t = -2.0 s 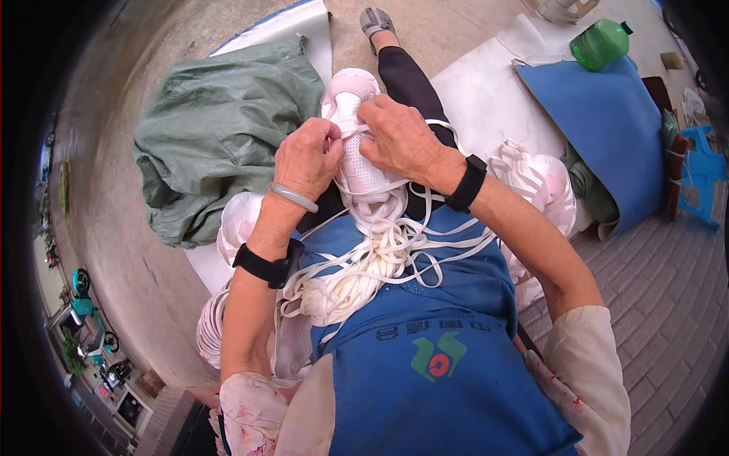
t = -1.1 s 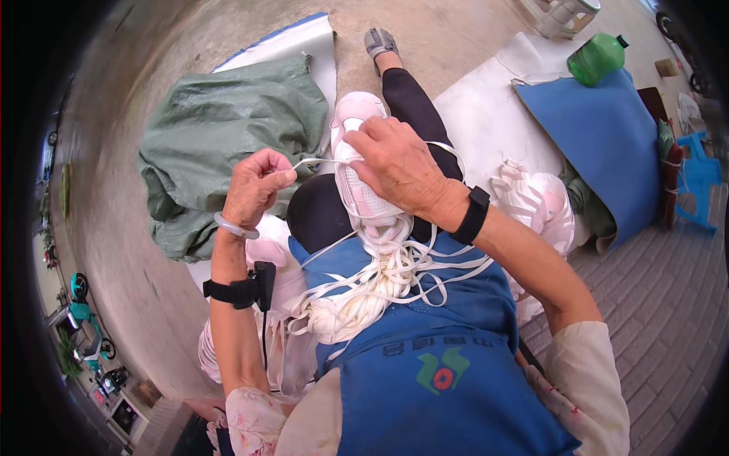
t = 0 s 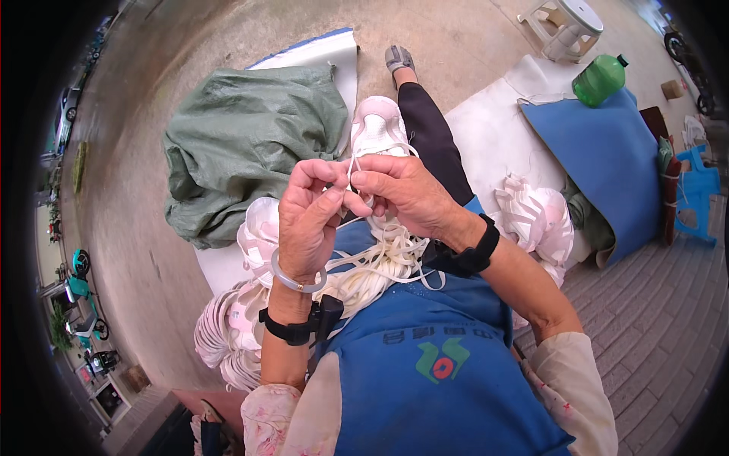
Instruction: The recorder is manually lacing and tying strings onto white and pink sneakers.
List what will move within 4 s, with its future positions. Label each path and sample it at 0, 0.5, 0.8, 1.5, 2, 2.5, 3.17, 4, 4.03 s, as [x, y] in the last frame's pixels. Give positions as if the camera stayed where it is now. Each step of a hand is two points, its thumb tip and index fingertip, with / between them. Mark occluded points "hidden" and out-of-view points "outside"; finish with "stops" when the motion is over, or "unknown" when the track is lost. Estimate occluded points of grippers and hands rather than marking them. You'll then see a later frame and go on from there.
white flat shoelace: [351, 173] [352, 167] [360, 157] [329, 166] [302, 175] [384, 168] [373, 152] stops
left hand: [337, 190]/[336, 173] [354, 194]/[333, 184] [353, 178]/[358, 164] unknown
right hand: [355, 175]/[338, 178] [353, 177]/[348, 190] [358, 164]/[356, 159] [407, 203]/[412, 176] [399, 133]/[392, 122] [415, 134]/[392, 141] [505, 123]/[494, 123] [386, 136]/[390, 136] [390, 140]/[394, 139]

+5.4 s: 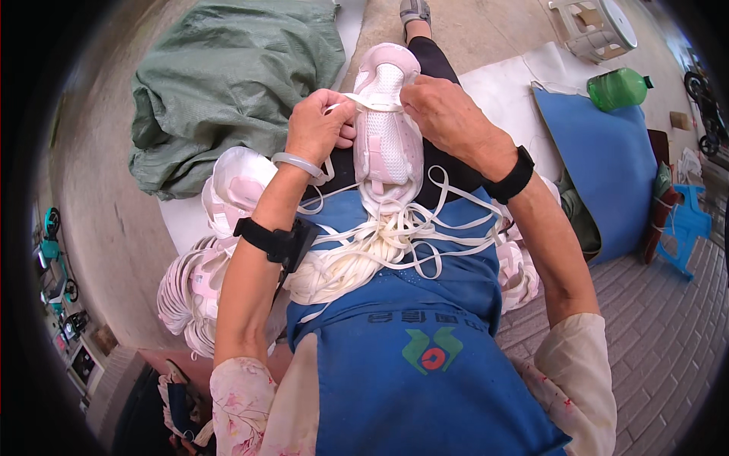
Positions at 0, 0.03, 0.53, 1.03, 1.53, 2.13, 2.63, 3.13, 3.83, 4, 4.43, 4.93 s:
white flat shoelace: [370, 104] [370, 104] [380, 107] [383, 109] [384, 109] [393, 113] [396, 112] [387, 105] [376, 109] [400, 119] [360, 108] [374, 112]
left hand: [358, 105]/[360, 111] [357, 105]/[358, 111] [363, 117]/[349, 110] [365, 127]/[355, 117] [367, 122]/[359, 112] [386, 118]/[374, 114] [386, 126]/[376, 121] [395, 165]/[381, 125] [395, 180]/[395, 135] [400, 178]/[402, 130] [374, 143]/[367, 112] [372, 138]/[370, 116]
right hand: [412, 104]/[412, 102] [413, 105]/[412, 103] [402, 116]/[412, 105] [404, 135]/[412, 117] [413, 132]/[413, 117] [415, 132]/[416, 119] [412, 131]/[409, 117] [406, 133]/[406, 123] [400, 129]/[401, 123] [367, 260]/[369, 253] [383, 124]/[389, 119] [387, 127]/[392, 121]

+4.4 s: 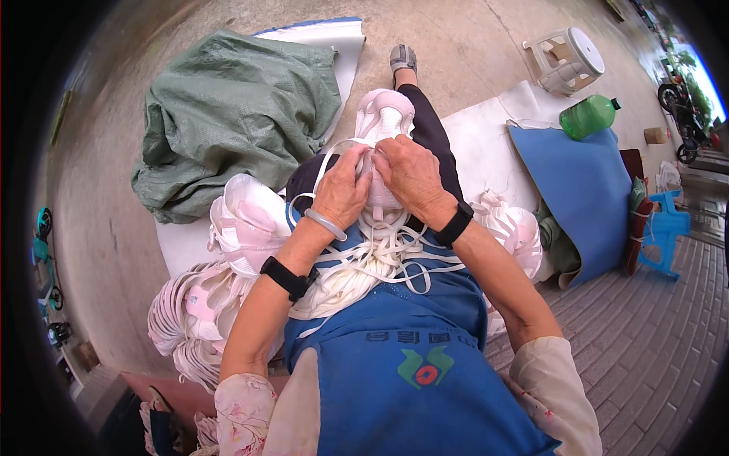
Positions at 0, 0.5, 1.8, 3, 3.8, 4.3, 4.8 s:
white flat shoelace: [359, 144] [370, 149] [370, 152] [366, 153] [426, 175] [484, 190] [376, 153]
left hand: [369, 175]/[364, 148] [368, 171]/[366, 152] [357, 162]/[362, 147] [364, 162]/[361, 152] [389, 120]/[370, 112] [360, 110]/[347, 110] [368, 146]/[366, 148]
right hand: [378, 157]/[383, 154] [381, 161]/[385, 156] [373, 159]/[383, 156] [374, 164]/[378, 161] [459, 166]/[471, 193] [634, 221]/[630, 233] [382, 167]/[388, 157]

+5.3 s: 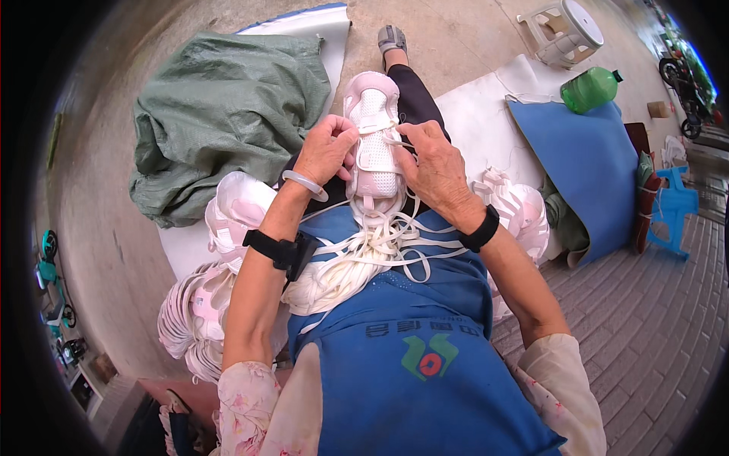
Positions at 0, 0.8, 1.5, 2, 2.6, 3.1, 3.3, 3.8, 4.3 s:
white flat shoelace: [379, 135] [379, 140] [389, 161] [378, 172] [373, 158] [368, 166] stops
left hand: [352, 130]/[352, 133] [357, 134]/[358, 134] [361, 132]/[360, 133] [378, 149]/[384, 175] [391, 169]/[389, 170] [363, 186]/[349, 188] [364, 180]/[353, 183] [372, 190]/[358, 191] [365, 192]/[353, 188]
right hand: [401, 149]/[406, 136] [396, 173]/[406, 160] [389, 176]/[403, 181] [385, 198]/[394, 202] [391, 126]/[396, 127] [393, 128]/[396, 131] [393, 142]/[398, 132] [385, 132]/[390, 131] [389, 127]/[393, 128]

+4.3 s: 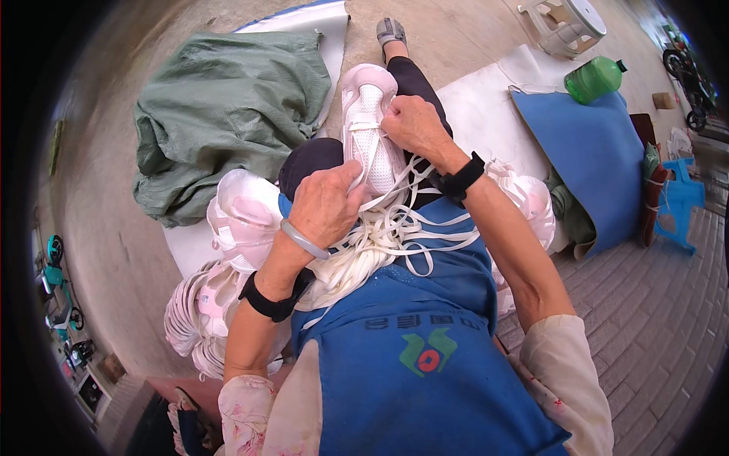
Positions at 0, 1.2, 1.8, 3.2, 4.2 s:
white flat shoelace: [369, 160] [368, 150] [387, 193] [362, 161] [368, 137]
left hand: [364, 186]/[352, 182] [239, 106]/[244, 120] [396, 247]/[383, 261] [360, 154]/[380, 155] [97, 308]/[97, 297]
right hand: [388, 119]/[393, 120] [535, 114]/[520, 109] [385, 173]/[387, 145] [361, 197]/[367, 202] [485, 122]/[484, 125]

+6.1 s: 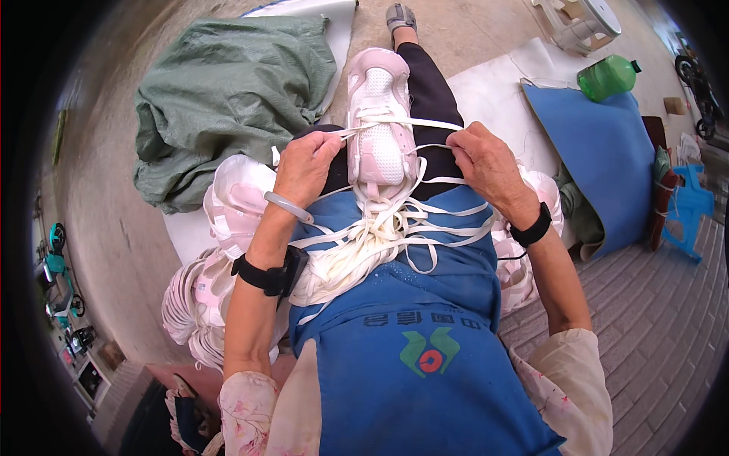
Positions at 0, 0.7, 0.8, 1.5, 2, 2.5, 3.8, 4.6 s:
white flat shoelace: [387, 121] [375, 120] [374, 120] [373, 119] [371, 117] [376, 118] [385, 118] [372, 120]
left hand: [336, 141]/[335, 142] [343, 123]/[346, 126] [342, 122]/[346, 125] [349, 125]/[349, 128] [345, 125]/[340, 126] [362, 145]/[350, 122] [391, 137]/[363, 120] [365, 146]/[353, 131]
right hand: [455, 147]/[453, 142] [410, 126]/[415, 127] [410, 127]/[418, 127] [406, 118]/[410, 122] [404, 126]/[409, 127] [395, 147]/[413, 121] [410, 141]/[413, 131] [400, 137]/[399, 129]

